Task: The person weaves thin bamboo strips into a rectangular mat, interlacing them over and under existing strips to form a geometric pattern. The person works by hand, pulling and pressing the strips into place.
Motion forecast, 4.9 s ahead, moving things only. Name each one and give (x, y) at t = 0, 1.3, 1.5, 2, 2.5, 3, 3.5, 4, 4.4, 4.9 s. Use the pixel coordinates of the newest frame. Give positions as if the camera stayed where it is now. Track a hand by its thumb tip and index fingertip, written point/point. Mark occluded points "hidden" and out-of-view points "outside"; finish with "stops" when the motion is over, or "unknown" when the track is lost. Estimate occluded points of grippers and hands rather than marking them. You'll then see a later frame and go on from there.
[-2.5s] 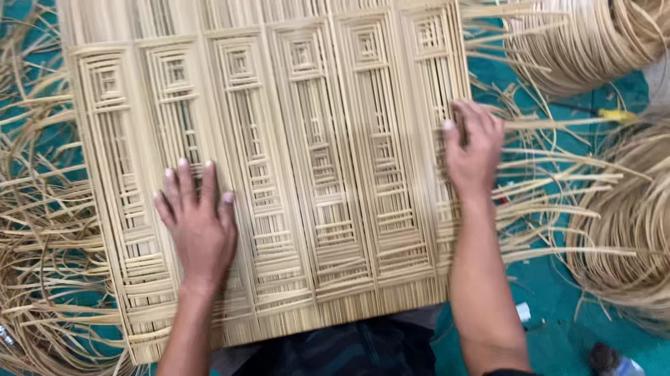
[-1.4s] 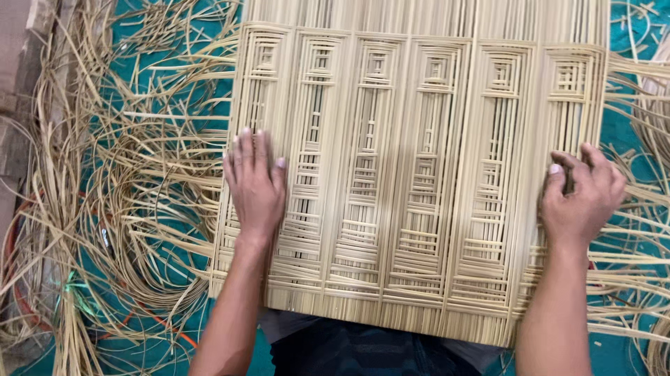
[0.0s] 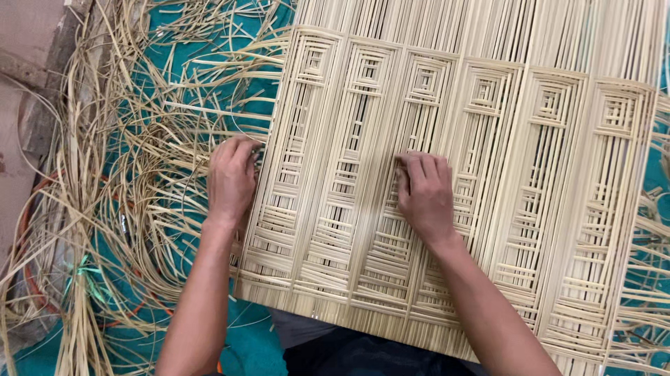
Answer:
thin pale bamboo strip: hidden hidden hidden hidden hidden hidden (389, 210) (395, 205) (403, 191) (406, 198)
left hand: (252, 153)/(260, 147) (299, 143)/(300, 134) (315, 137)/(310, 124) (309, 176)/(309, 158) (298, 209)/(295, 185) (288, 211)/(284, 190) (242, 179)/(242, 177) (246, 191)/(245, 184) (264, 140)/(262, 140) (305, 134)/(309, 122)
right hand: (398, 170)/(393, 159) (398, 170)/(401, 164) (398, 171)/(400, 165) (399, 171)/(399, 164) (399, 170)/(398, 164) (350, 219)/(347, 211) (345, 201)/(347, 196) (346, 197)/(343, 197) (355, 176)/(353, 177) (457, 237)/(458, 226)

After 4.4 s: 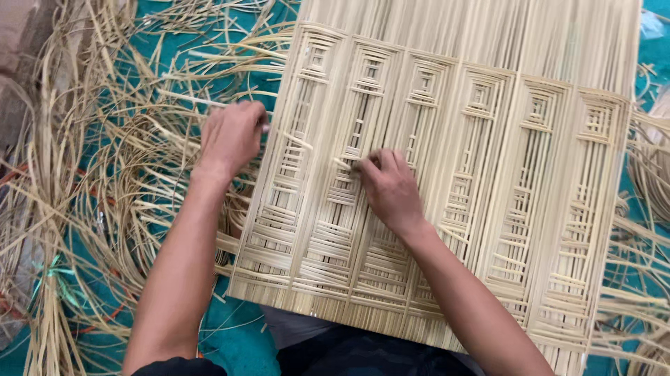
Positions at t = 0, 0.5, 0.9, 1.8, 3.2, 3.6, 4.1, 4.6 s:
thin pale bamboo strip: (403, 186) (403, 194) (408, 191) (435, 181) (418, 134) (413, 129) (419, 117) (419, 115)
left hand: (264, 132)/(261, 132) (308, 127)/(313, 114) (425, 228)/(426, 188) (469, 236)/(471, 195) (479, 178)/(474, 142) (429, 166)/(424, 130) (364, 141)/(347, 112) (324, 127)/(308, 102)
right hand: (357, 170)/(356, 171) (457, 230)/(458, 220) (484, 248)/(490, 228) (521, 261)/(546, 236) (555, 178)/(587, 156) (536, 174)/(567, 150) (422, 165)/(437, 129) (424, 162)/(438, 129)

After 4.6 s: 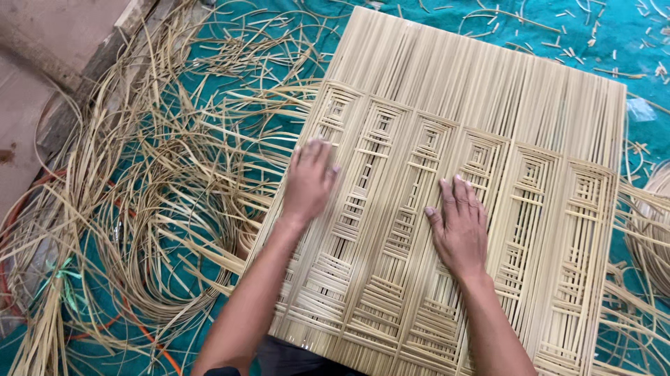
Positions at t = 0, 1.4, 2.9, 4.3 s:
left hand: (340, 169)/(328, 146) (307, 131)/(301, 109) (405, 245)/(413, 220) (407, 243)/(415, 223)
right hand: (427, 210)/(442, 182) (430, 205)/(448, 177) (543, 318)/(549, 299) (530, 320)/(534, 303)

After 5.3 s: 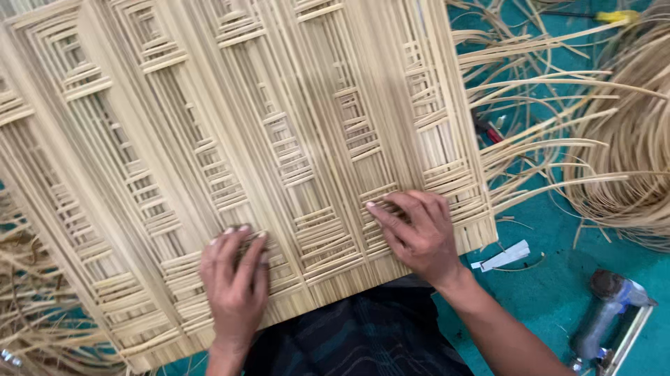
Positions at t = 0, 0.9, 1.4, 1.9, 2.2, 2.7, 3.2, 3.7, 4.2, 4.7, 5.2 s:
thin tan bamboo strip: (314, 213) (305, 193) (296, 178) (296, 171) (294, 178) (291, 173) (287, 166) (291, 162) (284, 143) (276, 139) (255, 154)
left hand: (263, 252)/(254, 233) (263, 227)/(260, 221) (242, 183)/(240, 182) (331, 173)/(332, 159) (383, 181)/(364, 136) (376, 165)/(360, 121) (373, 162)/(356, 120) (367, 165)/(360, 123) (366, 149)/(348, 102) (304, 198)/(275, 159) (208, 249)/(155, 228)
right hand: (383, 217)/(369, 207) (348, 163)/(361, 151) (383, 130)/(391, 124) (451, 135)/(454, 127) (403, 169)/(422, 125) (476, 119)/(473, 104) (483, 106)/(484, 98) (488, 97)/(481, 90) (443, 16)/(451, 7) (378, 57)/(382, 35) (230, 187)/(220, 182)

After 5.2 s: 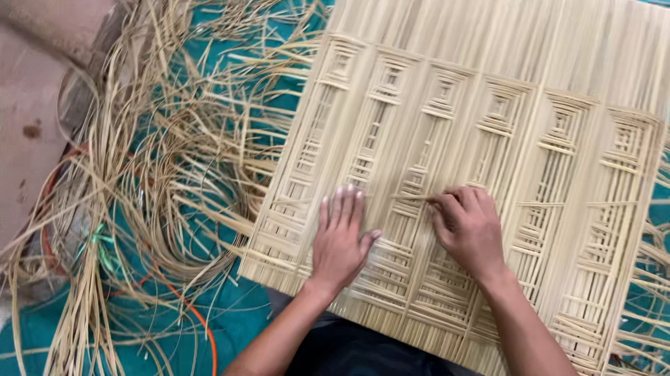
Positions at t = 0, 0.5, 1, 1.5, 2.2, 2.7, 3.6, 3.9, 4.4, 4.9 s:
thin tan bamboo strip: (469, 198) (407, 186) (363, 186) (369, 187) (412, 167) (480, 159) (495, 148) (497, 143) (502, 138) (504, 137)
left hand: (383, 231)/(360, 194) (262, 199)/(267, 194) (254, 202)/(256, 197) (254, 202)/(258, 190) (277, 128)/(271, 126) (299, 83)/(292, 80) (445, 166)/(447, 135) (448, 157)/(447, 130) (449, 152)/(443, 122) (456, 155)/(452, 126)
right hand: (428, 206)/(427, 198) (371, 189)/(369, 185) (330, 193)/(330, 189) (335, 190)/(333, 189) (357, 156)/(355, 152) (380, 115)/(380, 110) (522, 194)/(552, 173) (538, 187)/(565, 167) (545, 179)/(565, 159) (548, 177)/(564, 152)

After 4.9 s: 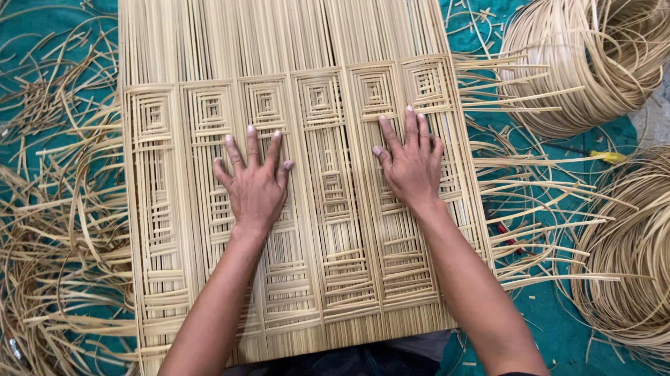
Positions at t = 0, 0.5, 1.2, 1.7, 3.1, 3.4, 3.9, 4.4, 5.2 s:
thin tan bamboo strip: hidden hidden (348, 256) (348, 256) (348, 255) (347, 256) (348, 254) (347, 253) (346, 229)
left hand: (291, 161)/(279, 134) (292, 190)/(281, 162) (300, 253)/(295, 224) (301, 256)/(296, 228) (313, 285)/(307, 281) (319, 283)/(315, 279) (357, 281)/(353, 275) (352, 257)/(341, 260) (349, 231)/(345, 232)
right hand: (375, 146)/(378, 118) (383, 174)/(391, 145) (401, 244)/(402, 214) (405, 246)/(406, 217) (386, 269)/(381, 260) (389, 264)/(370, 250) (389, 270)/(385, 265) (384, 251)/(385, 248) (380, 227)/(376, 222)

